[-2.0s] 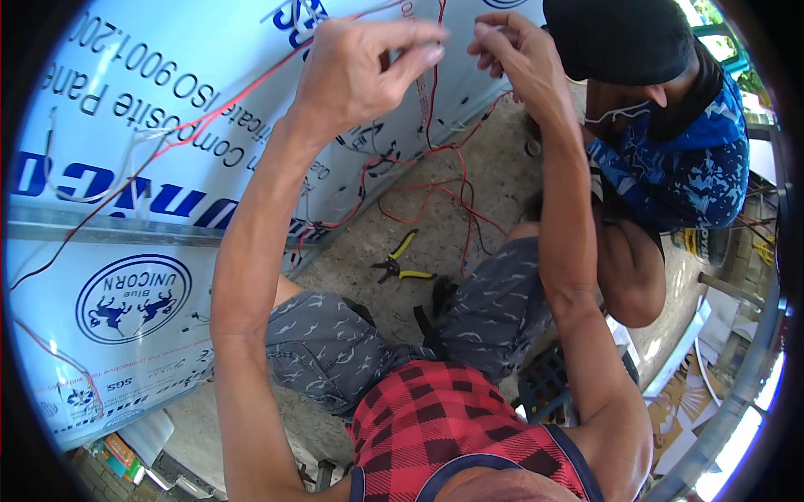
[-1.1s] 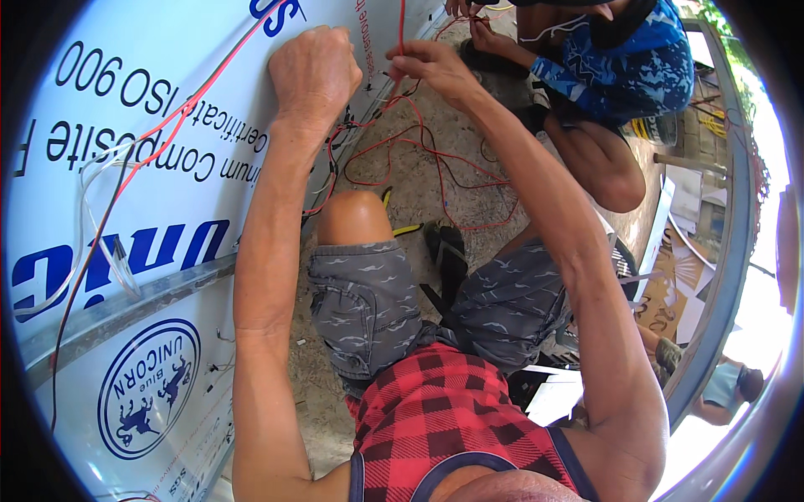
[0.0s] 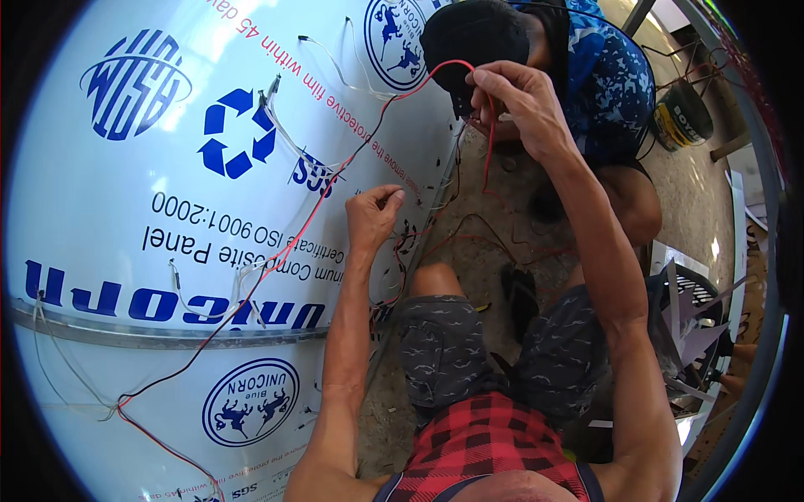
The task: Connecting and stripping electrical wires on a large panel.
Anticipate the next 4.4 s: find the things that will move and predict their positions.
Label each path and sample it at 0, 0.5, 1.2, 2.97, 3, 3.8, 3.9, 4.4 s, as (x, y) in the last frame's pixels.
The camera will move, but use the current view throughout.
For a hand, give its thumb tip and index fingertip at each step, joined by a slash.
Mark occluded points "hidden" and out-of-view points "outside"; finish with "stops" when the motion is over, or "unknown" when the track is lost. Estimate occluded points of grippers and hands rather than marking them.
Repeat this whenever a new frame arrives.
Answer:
yellow-handled wire stripper: (481, 306) (481, 306) (481, 306) (481, 306) (481, 306) (481, 306) (481, 306) (458, 304)
red and black electrical wire: (462, 64) (476, 118) (436, 166) (426, 198) (427, 205) (459, 216) (442, 222) (434, 148)
left hand: (400, 191)/(398, 185) (477, 149)/(473, 138) (439, 181)/(432, 174) (434, 154)/(432, 153) (433, 152)/(432, 153) (421, 166)/(425, 156) (418, 159)/(420, 152) (435, 133)/(432, 127)
right hand: (480, 75)/(470, 85) (481, 130)/(478, 131) (441, 173)/(439, 174) (442, 163)/(449, 158) (443, 160)/(451, 158) (439, 174)/(444, 164) (439, 171)/(444, 161) (473, 319)/(466, 312)

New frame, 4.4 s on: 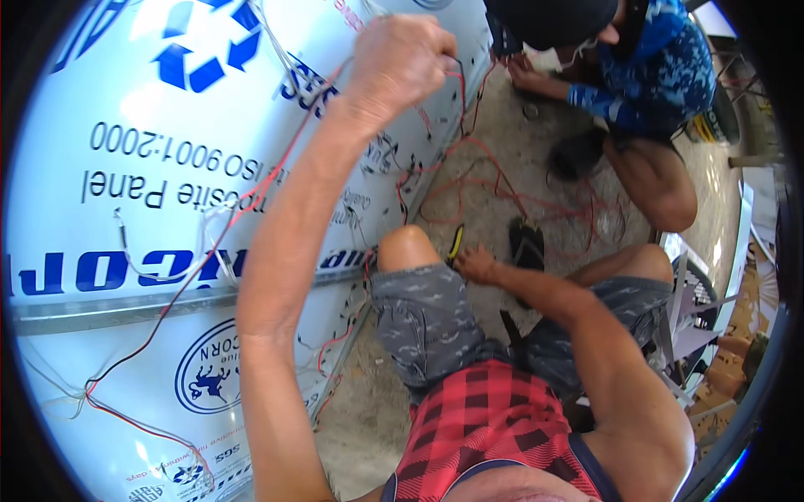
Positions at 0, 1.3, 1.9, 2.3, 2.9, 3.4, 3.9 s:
yellow-handled wire stripper: (455, 254) (509, 155) (462, 160) (453, 142) (448, 141) (451, 144) (465, 136)
red and black electrical wire: (457, 68) (430, 88) (429, 114) (427, 108) (427, 106) (435, 106) (436, 95)
left hand: (458, 53)/(455, 46) (420, 94)/(410, 85) (419, 115)/(414, 106) (412, 113)/(407, 104) (412, 113)/(409, 104) (414, 113)/(411, 105) (427, 99)/(422, 96)
right hand: (469, 272)/(462, 263) (532, 218)/(505, 193) (480, 188)/(460, 187) (467, 174)/(452, 176) (458, 174)/(448, 178) (451, 172)/(461, 177) (460, 162)/(471, 157)

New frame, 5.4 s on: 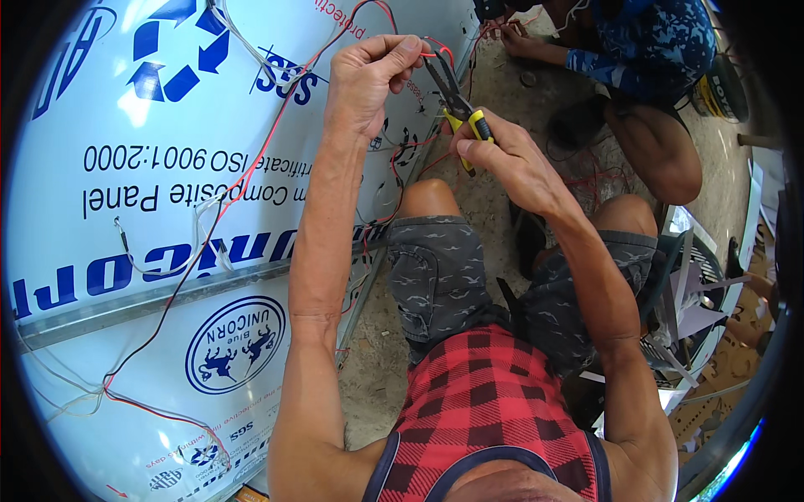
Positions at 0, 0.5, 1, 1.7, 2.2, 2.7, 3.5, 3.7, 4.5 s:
yellow-handled wire stripper: (459, 109) (473, 91) (472, 92) (467, 95) (466, 96) (470, 93) (472, 93) (473, 144) (473, 222)
red and black electrical wire: (431, 53) (442, 41) (446, 44) (442, 51) (442, 52) (452, 48) (449, 49) (433, 76) (412, 88)
left hand: (418, 42)/(424, 48) (435, 46)/(426, 33) (434, 50)/(431, 45) (430, 57)/(429, 53) (434, 58)/(433, 53) (434, 52)/(432, 49) (434, 54)/(435, 49) (422, 71)/(421, 65) (403, 84)/(408, 79)
right hand: (465, 145)/(462, 144) (479, 129)/(466, 130) (482, 125)/(466, 131) (475, 127)/(461, 131) (471, 126)/(468, 131) (472, 123)/(481, 121) (476, 131)/(469, 131) (481, 169)/(485, 161) (482, 231)/(488, 228)

